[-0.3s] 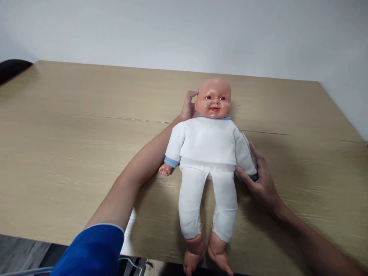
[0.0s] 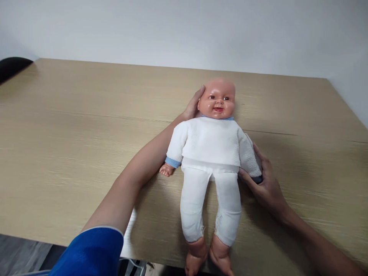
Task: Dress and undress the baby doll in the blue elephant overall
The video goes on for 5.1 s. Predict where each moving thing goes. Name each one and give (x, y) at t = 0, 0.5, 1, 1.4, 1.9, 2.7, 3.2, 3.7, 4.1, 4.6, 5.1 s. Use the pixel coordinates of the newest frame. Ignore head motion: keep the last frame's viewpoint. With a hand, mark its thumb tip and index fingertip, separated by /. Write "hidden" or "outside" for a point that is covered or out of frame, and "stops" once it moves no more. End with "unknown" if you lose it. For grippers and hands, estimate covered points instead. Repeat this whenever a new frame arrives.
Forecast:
baby doll in white outfit: (212, 156) (211, 155) (212, 155) (212, 156) (211, 155) (218, 161) stops
blue elephant overall: outside outside outside outside outside outside outside (240, 264) outside hidden hidden
left hand: (204, 83)/(220, 89) (207, 86)/(217, 95) (209, 83)/(218, 92) (210, 85)/(215, 93) (206, 79)/(219, 92) outside/(318, 202) outside outside outside unknown
right hand: (238, 169)/(251, 144) (238, 168)/(250, 145) (237, 169)/(249, 146) (239, 168)/(249, 146) (238, 168)/(249, 146) (257, 179)/(260, 162) (296, 268)/(313, 270) (261, 254)/(253, 254) outside unknown

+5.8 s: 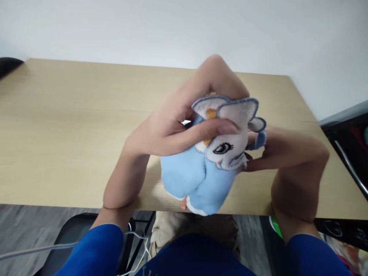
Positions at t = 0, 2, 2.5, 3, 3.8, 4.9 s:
blue elephant overall: (206, 159) (210, 139) (214, 138) (222, 152) (207, 186) (205, 156)
left hand: (242, 120)/(230, 120) (201, 137)/(189, 125) unknown

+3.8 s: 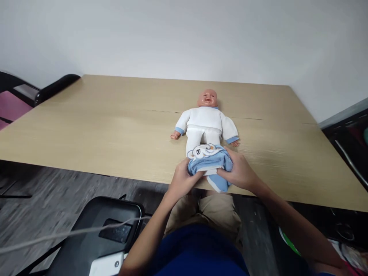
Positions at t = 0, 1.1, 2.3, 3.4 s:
blue elephant overall: (210, 165) (209, 143) (203, 155) (212, 150)
left hand: (204, 168)/(201, 162) (199, 143)/(198, 135) (189, 153)/(188, 147) (213, 141)/(212, 136)
right hand: (216, 168)/(216, 159) (212, 141)/(216, 137) (202, 157)/(201, 147) (218, 139)/(221, 138)

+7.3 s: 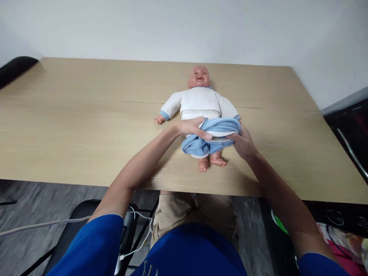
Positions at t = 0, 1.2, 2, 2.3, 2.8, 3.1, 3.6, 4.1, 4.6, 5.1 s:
blue elephant overall: (212, 136) (215, 160) (213, 157) (212, 157) (215, 157) (215, 156) (212, 152) (203, 142) (202, 143) (199, 139)
left hand: (212, 143)/(209, 138) (210, 156)/(215, 146) (207, 154)/(213, 141) (205, 153)/(214, 141) (208, 158)/(219, 143) (208, 159)/(216, 146) (208, 163)/(208, 147) (190, 133)/(187, 129) (186, 131)/(187, 128) (184, 124)/(181, 122)
right hand: (220, 130)/(218, 127) (223, 163)/(222, 157) (214, 163)/(215, 155) (216, 161)/(214, 155) (213, 164)/(219, 157) (216, 162)/(228, 154) (220, 162)/(223, 152) (223, 132)/(225, 132) (218, 134)/(218, 134) (214, 128)/(219, 130)

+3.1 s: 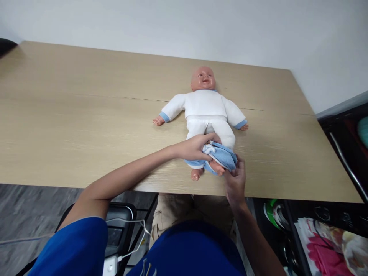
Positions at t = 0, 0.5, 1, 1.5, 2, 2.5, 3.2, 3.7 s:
blue elephant overall: (218, 157) (216, 154) (207, 143) (205, 145) (203, 141) (203, 138) (202, 136) (203, 133)
left hand: (212, 161)/(219, 148) (213, 166)/(212, 148) (194, 135)/(190, 130) (189, 132)/(189, 129) (189, 124)/(184, 122) (190, 117)/(183, 119) (189, 116)/(185, 120) (184, 109)/(181, 112)
right hand: (219, 164)/(230, 155) (224, 164)/(226, 154) (227, 134)/(228, 134) (221, 135)/(221, 135) (219, 130)/(223, 132) (221, 117)/(223, 125) (218, 118)/(218, 121) (223, 113)/(221, 111)

